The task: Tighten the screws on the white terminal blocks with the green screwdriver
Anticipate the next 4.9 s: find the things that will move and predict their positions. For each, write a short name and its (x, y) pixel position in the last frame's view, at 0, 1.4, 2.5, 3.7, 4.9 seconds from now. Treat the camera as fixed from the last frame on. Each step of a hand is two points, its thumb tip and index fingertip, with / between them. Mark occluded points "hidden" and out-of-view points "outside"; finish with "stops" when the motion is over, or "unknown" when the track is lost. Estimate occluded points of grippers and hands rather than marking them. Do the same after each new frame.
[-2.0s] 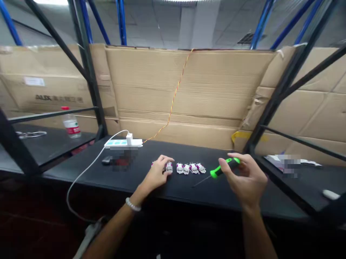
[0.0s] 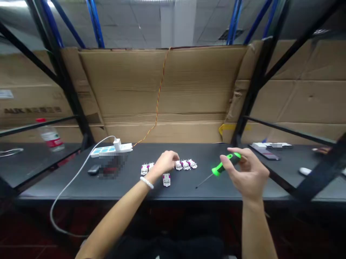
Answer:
green and black screwdriver: (221, 168) (217, 169) (204, 171) (196, 174) (191, 170)
left hand: (174, 164)/(180, 163) (176, 179)/(180, 181) (168, 172)/(170, 176) (164, 182)/(170, 183) (164, 182)/(166, 185)
right hand: (221, 155)/(226, 151) (216, 157)/(221, 152) (203, 162)/(201, 150) (194, 167)/(193, 156) (191, 164)/(190, 153)

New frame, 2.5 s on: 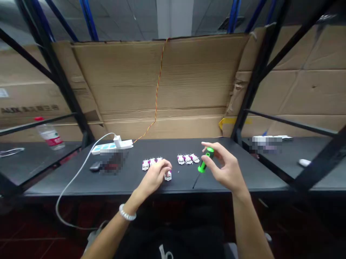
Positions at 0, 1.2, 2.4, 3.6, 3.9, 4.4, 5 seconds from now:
green and black screwdriver: (203, 165) (196, 168) (191, 164) (178, 159) (173, 159) (171, 158) (167, 157)
left hand: (168, 167)/(170, 171) (164, 177)/(170, 178) stops
right hand: (202, 156)/(200, 145) (194, 162)/(192, 151) (190, 158)/(190, 148) (179, 155)/(181, 141) (174, 156)/(174, 141) (172, 153)/(170, 137) (164, 153)/(162, 138)

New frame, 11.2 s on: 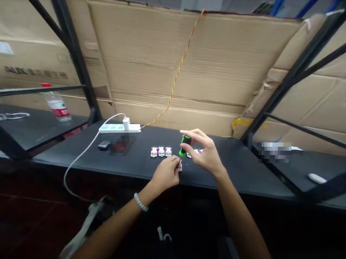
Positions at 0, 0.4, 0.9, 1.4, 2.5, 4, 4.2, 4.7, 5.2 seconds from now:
green and black screwdriver: (184, 148) (186, 147) (184, 147) (182, 148) (182, 148) (181, 148) (184, 150) (188, 145) (228, 150)
left hand: (176, 169)/(179, 170) (176, 169)/(180, 170) (175, 169)/(179, 170) (176, 169)/(179, 170) (177, 169)/(180, 169) (176, 169)/(179, 169) (176, 169)/(180, 169) (176, 170)/(180, 169) (181, 162)/(184, 164)
right hand: (182, 145)/(178, 132) (182, 142)/(181, 132) (183, 144)/(179, 129) (184, 144)/(176, 130) (184, 147)/(177, 128) (181, 144)/(178, 132) (182, 144)/(180, 132) (187, 141)/(190, 129) (232, 145)/(241, 135)

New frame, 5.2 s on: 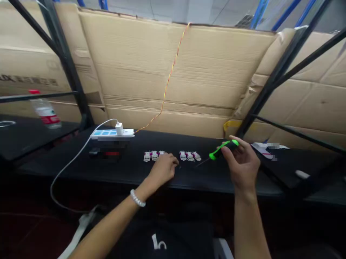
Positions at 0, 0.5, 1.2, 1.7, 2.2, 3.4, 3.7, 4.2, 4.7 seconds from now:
green and black screwdriver: (217, 153) (226, 155) (231, 155) (231, 156) (230, 157) (189, 155) (187, 154) (184, 152) (180, 151)
left hand: (175, 165)/(178, 168) (178, 166)/(179, 170) (174, 163)/(177, 167) (170, 169)/(174, 172) (171, 169)/(174, 173) (174, 172)/(175, 175) stops
right hand: (221, 147)/(229, 138) (230, 148)/(240, 139) (237, 149)/(246, 139) (235, 150)/(244, 139) (232, 151)/(241, 140) (190, 152)/(193, 140) (185, 151)/(188, 138) (186, 148)/(185, 134) (181, 147)/(178, 131)

